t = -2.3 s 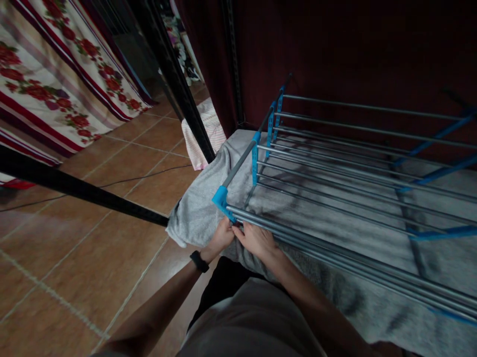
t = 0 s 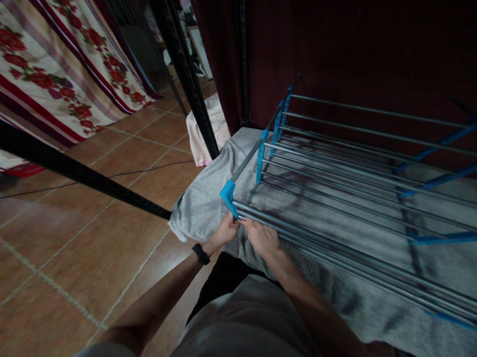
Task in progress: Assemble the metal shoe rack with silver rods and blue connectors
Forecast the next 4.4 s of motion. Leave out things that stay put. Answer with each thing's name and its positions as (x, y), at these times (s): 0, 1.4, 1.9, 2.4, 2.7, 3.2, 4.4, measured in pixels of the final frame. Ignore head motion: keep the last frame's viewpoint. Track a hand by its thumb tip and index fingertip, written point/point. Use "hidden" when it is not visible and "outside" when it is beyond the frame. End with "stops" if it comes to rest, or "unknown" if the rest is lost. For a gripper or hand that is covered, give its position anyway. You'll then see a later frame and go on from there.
metal shoe rack with silver rods and blue connectors: (347, 191) (320, 178) (327, 176) (321, 176) (351, 192) (369, 189) (370, 191)
right hand: (243, 223)/(246, 219) (263, 233)/(262, 226) (269, 233)/(268, 227) (273, 236)/(270, 229) (280, 254)/(268, 241) (302, 236)/(296, 220) (300, 233)/(296, 221)

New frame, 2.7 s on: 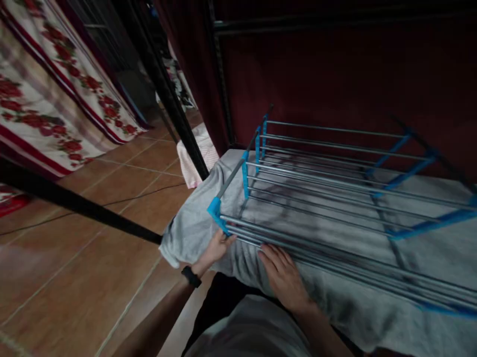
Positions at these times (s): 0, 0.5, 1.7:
left hand: (236, 235)/(235, 227) (202, 196)/(217, 195) (220, 192)/(232, 200)
right hand: (271, 265)/(258, 254) (283, 242)/(277, 228) (280, 239)/(276, 229)

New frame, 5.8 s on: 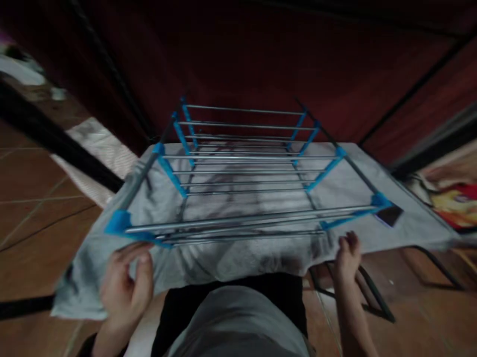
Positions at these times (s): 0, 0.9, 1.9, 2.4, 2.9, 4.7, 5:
metal shoe rack with silver rods and blue connectors: (246, 178) (250, 170) (252, 168) (239, 175) (254, 179) (240, 175) (242, 172)
left hand: (154, 255)/(156, 246) (241, 231)/(248, 226) (239, 232)/(245, 226) (243, 236)/(250, 229) (194, 260)/(203, 253) unknown
right hand: (344, 238)/(351, 232) (332, 230)/(340, 223) (335, 225)/(333, 220) (305, 231)/(303, 231) (277, 232)/(279, 234) (330, 239)/(334, 228) (325, 236)/(327, 228)

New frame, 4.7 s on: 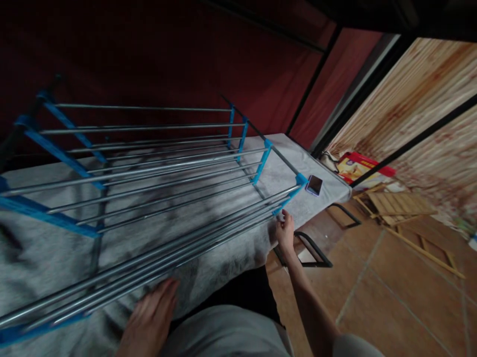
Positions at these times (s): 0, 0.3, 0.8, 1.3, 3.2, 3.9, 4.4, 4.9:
metal shoe rack with silver rods and blue connectors: (175, 188) (176, 184) (175, 182) (174, 183) (187, 190) (192, 188) (201, 190) (197, 192)
right hand: (278, 223)/(280, 213) (275, 222)/(275, 214) (273, 216)/(275, 216) (273, 217)/(274, 216) (271, 219)/(273, 217) (273, 222)/(279, 214) (204, 269)/(201, 262) (165, 299)/(155, 298)

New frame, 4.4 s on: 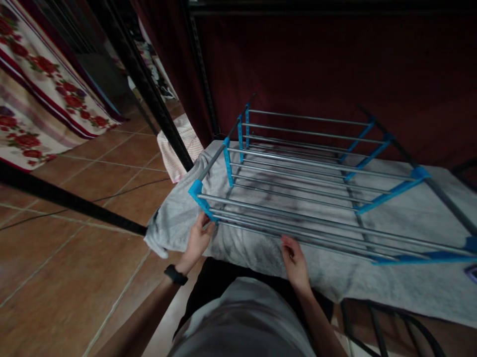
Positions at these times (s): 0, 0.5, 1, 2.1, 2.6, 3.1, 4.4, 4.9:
metal shoe rack with silver rods and blue connectors: (306, 186) (305, 186) (305, 186) (298, 181) (301, 176) (319, 178) (319, 171) (324, 171)
left hand: (216, 222)/(213, 212) (214, 215)/(210, 201) (191, 191)/(217, 195) unknown
right hand: (285, 247)/(282, 241) (266, 242)/(260, 237) (251, 223)/(247, 218) (250, 222)/(246, 219) (256, 225)/(252, 215) (419, 267)/(429, 247) (466, 242)/(474, 235) (467, 244)/outside

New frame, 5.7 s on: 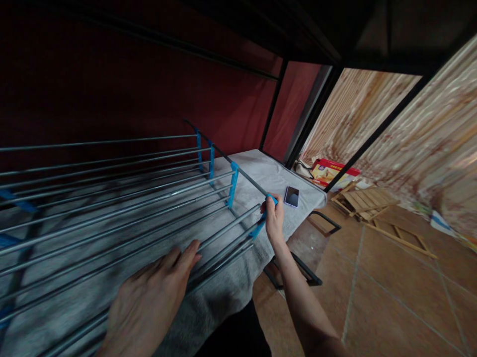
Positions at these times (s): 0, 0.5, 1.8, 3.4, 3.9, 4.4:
metal shoe rack with silver rods and blue connectors: (138, 223) (139, 224) (138, 226) (126, 244) (97, 251) (126, 231)
left hand: (187, 264)/(195, 247) (188, 263)/(200, 249) (199, 258)/(212, 248) (187, 294)/(207, 264) unknown

